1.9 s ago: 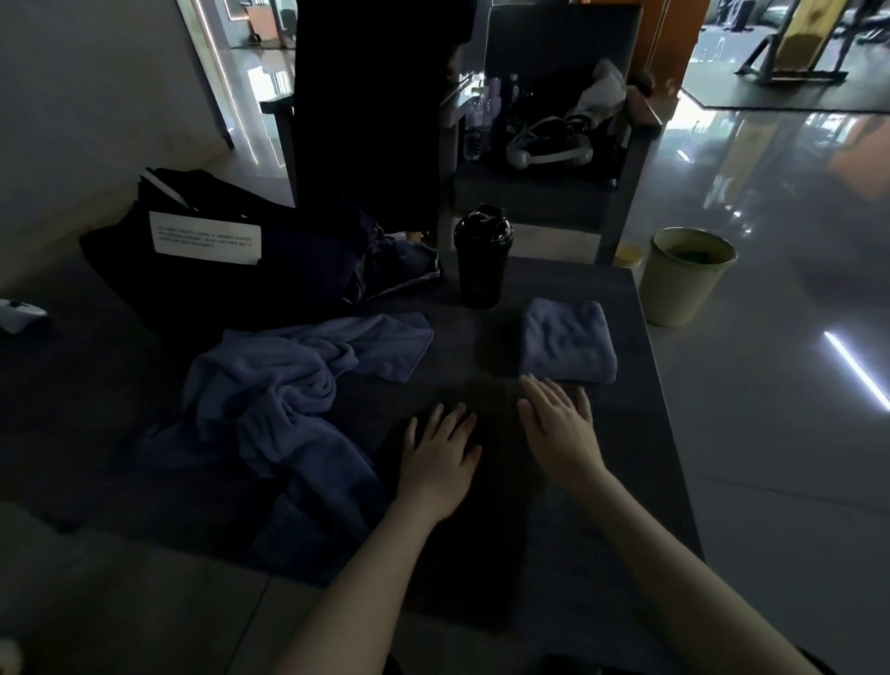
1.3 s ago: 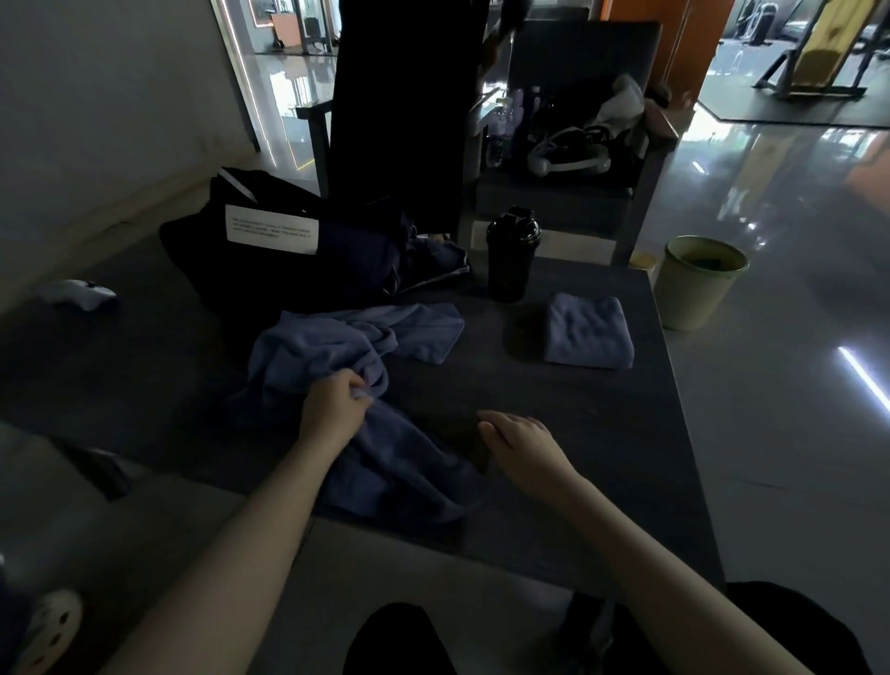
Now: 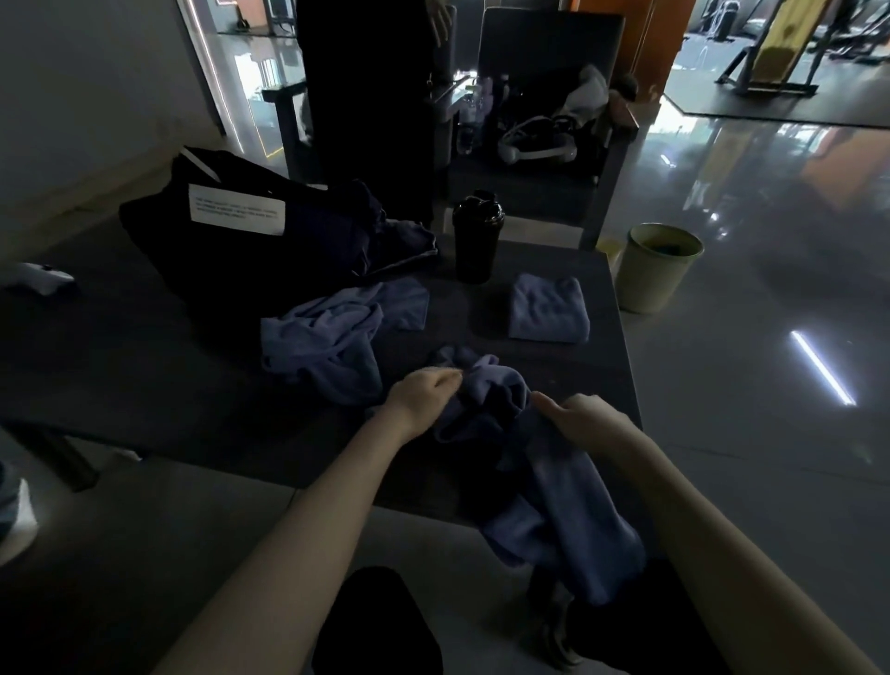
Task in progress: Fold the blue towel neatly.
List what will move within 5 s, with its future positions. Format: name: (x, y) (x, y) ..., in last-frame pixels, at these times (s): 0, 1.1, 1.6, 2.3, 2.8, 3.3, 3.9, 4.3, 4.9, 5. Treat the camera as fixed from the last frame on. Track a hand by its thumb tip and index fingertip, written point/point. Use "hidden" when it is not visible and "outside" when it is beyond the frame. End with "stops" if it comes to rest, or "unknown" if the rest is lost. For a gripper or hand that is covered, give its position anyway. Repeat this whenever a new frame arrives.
blue towel: (535, 473) (496, 448) (531, 412) (520, 408) (510, 407) (529, 428) (525, 424) (526, 420) (517, 419) (513, 419)
left hand: (456, 375)/(460, 379) (442, 321)/(458, 321) (457, 360)/(439, 358) (482, 382)/(474, 357) (468, 417)/(426, 408) (452, 359)/(443, 364) (497, 440)/(470, 442) (494, 422)/(510, 425) (486, 436)/(484, 430) (481, 434)/(478, 431)
right hand: (531, 391)/(563, 435) (489, 391)/(494, 399) (570, 331)/(560, 332) (563, 387)/(573, 358) (579, 447)/(595, 437) (603, 397)/(602, 400) (552, 470)/(581, 470) (565, 427)/(567, 439) (551, 438)/(557, 448) (552, 441)/(556, 451)

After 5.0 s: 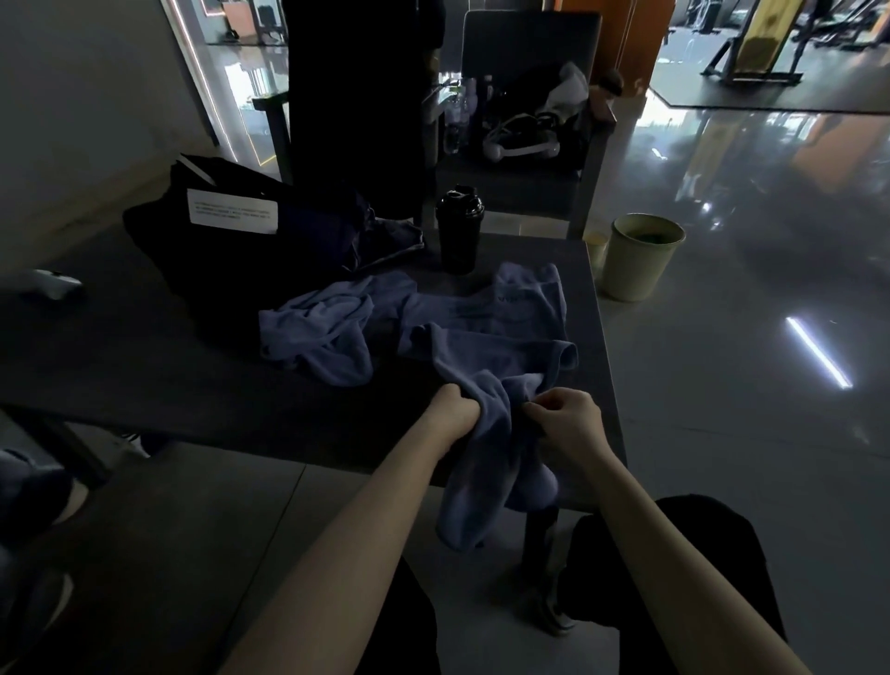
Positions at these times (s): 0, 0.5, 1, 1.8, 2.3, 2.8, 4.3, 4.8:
blue towel: (491, 390) (497, 395) (503, 398) (497, 386) (503, 379) (502, 396) (496, 416) (489, 400)
left hand: (462, 405)/(462, 404) (440, 433)/(432, 420) (450, 393)/(436, 393) (484, 461)/(484, 438) (519, 427)/(506, 423) (421, 405)/(433, 399) (396, 367)/(396, 377) (427, 377)/(416, 355)
right hand: (526, 407)/(530, 415) (556, 437)/(565, 400) (586, 398)/(593, 370) (537, 465)/(546, 430) (512, 542)/(542, 497) (608, 468)/(597, 471) (596, 373)/(587, 392) (548, 393)/(559, 371)

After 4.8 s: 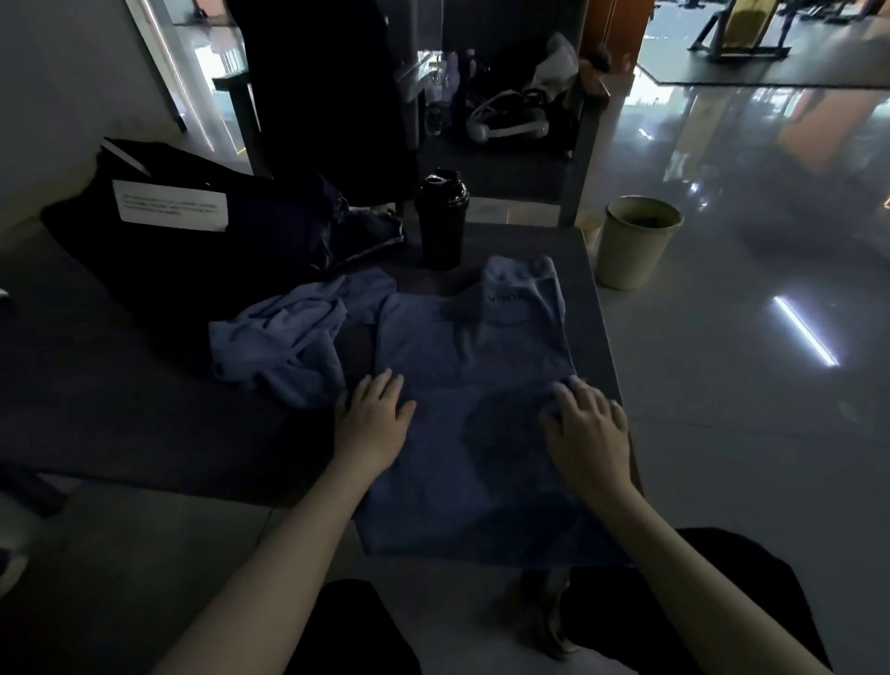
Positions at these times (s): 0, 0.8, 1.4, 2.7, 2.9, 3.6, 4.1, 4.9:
blue towel: (480, 418) (490, 425) (488, 414) (494, 458) (493, 458) (492, 455) (477, 411) (472, 414)
left hand: (409, 394)/(395, 367) (407, 310)/(393, 307) (394, 294)/(391, 301) (363, 428)/(370, 430) (357, 452)/(370, 464) (399, 383)/(390, 368) (391, 340)/(388, 319) (427, 458)/(420, 411)
right hand: (548, 409)/(559, 382) (542, 303)/(558, 308) (555, 305)/(551, 302) (608, 442)/(606, 436) (605, 461)/(598, 455) (560, 390)/(566, 356) (571, 344)/(567, 318) (545, 468)/(553, 445)

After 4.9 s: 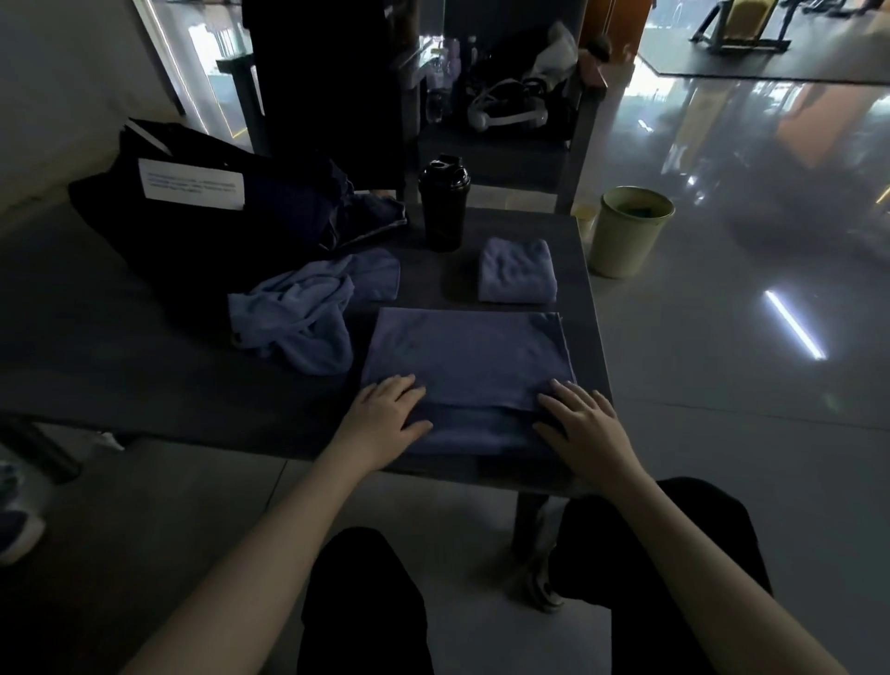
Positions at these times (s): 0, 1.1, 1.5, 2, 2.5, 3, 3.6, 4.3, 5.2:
blue towel: (470, 380) (472, 390) (471, 382) (473, 363) (475, 367) (476, 369) (470, 372) (473, 382) (488, 378)
left hand: (430, 417)/(423, 378) (375, 386)/(372, 384) (373, 369)/(372, 371) (386, 317)/(382, 326) (389, 327)/(375, 324) (450, 354)/(437, 326) (429, 369)/(411, 342) (407, 411)/(400, 389) (408, 375)/(426, 377)
right hand: (535, 426)/(543, 410) (573, 399)/(577, 412) (575, 377)/(573, 380) (572, 333)/(570, 346) (565, 336)/(580, 328) (499, 360)/(511, 331) (478, 376)/(487, 344) (463, 460)/(453, 418) (495, 405)/(496, 419)

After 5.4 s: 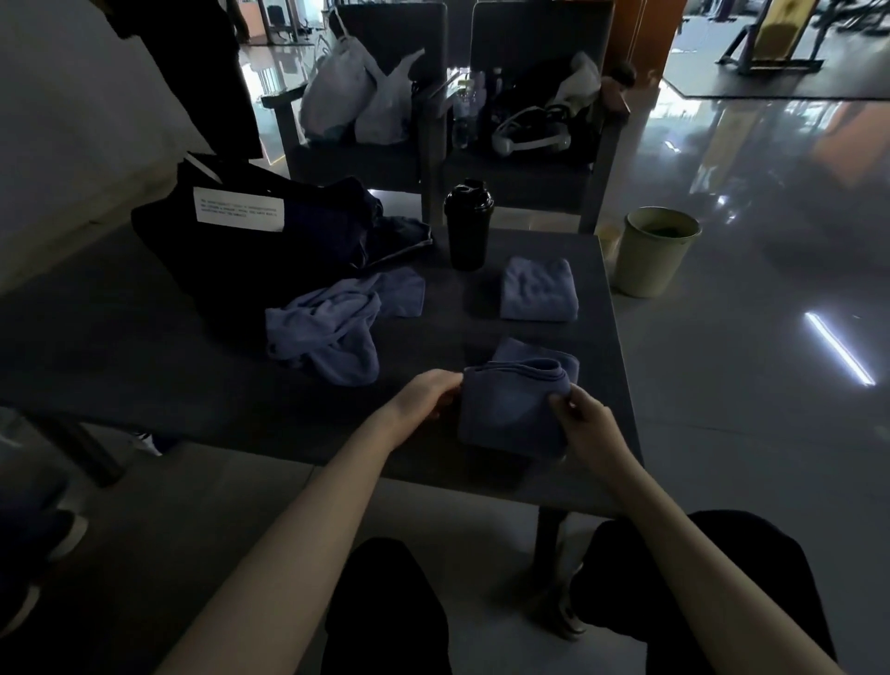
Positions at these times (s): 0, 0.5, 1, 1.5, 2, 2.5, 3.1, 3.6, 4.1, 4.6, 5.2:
blue towel: (517, 401) (528, 373) (536, 356) (531, 358) (527, 357) (531, 363) (531, 333) (546, 271) (540, 286) stops
left hand: (459, 372)/(471, 381) (502, 375)/(490, 343) (515, 365)/(489, 314) (503, 372)/(506, 339) (510, 373)/(495, 343) (521, 362)/(507, 332) (507, 351)/(504, 300) (524, 280)/(520, 247) (535, 279)/(519, 261) (524, 281)/(509, 268) (377, 338)/(359, 315)
right hand: (551, 397)/(545, 403) (560, 362)/(564, 365) (570, 351)/(576, 327) (563, 346)/(566, 323) (553, 349)/(561, 324) (546, 353)/(552, 337) (544, 349)/(549, 312) (562, 273)/(565, 250) (549, 281)/(546, 259) (546, 280)/(546, 261) (463, 342)/(459, 324)

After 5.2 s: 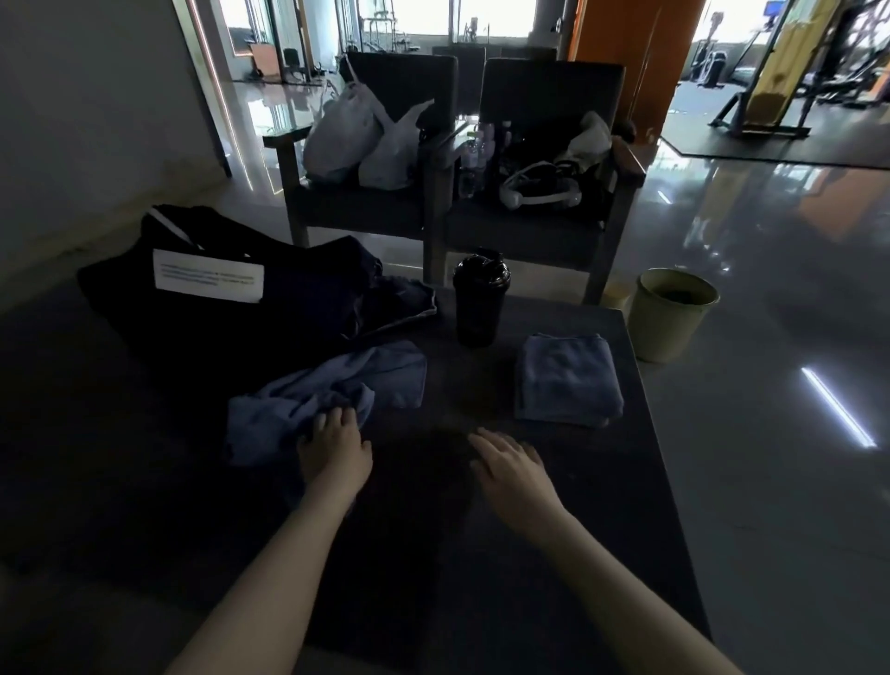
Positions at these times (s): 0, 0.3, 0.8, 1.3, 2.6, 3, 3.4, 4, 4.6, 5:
blue towel: (317, 404) (328, 434) (362, 476) (383, 491) (479, 567) (483, 563) (508, 554) (510, 567) (510, 563) (509, 536)
left hand: (367, 433)/(347, 403) (402, 481)/(408, 468) (417, 507)/(417, 482) (379, 464)/(359, 433) (435, 445)/(449, 421) (430, 437)/(436, 395) (373, 372)/(380, 367) (428, 426)/(427, 427) (473, 455)/(469, 434) (456, 430)/(434, 426)
right hand: (473, 453)/(468, 425) (472, 480)/(467, 456) (450, 517)/(437, 497) (470, 541)/(453, 534) (455, 463)/(449, 451) (466, 453)/(453, 448) (531, 450)/(510, 443) (520, 452)/(513, 423) (511, 387)/(504, 408) (585, 374)/(600, 414)

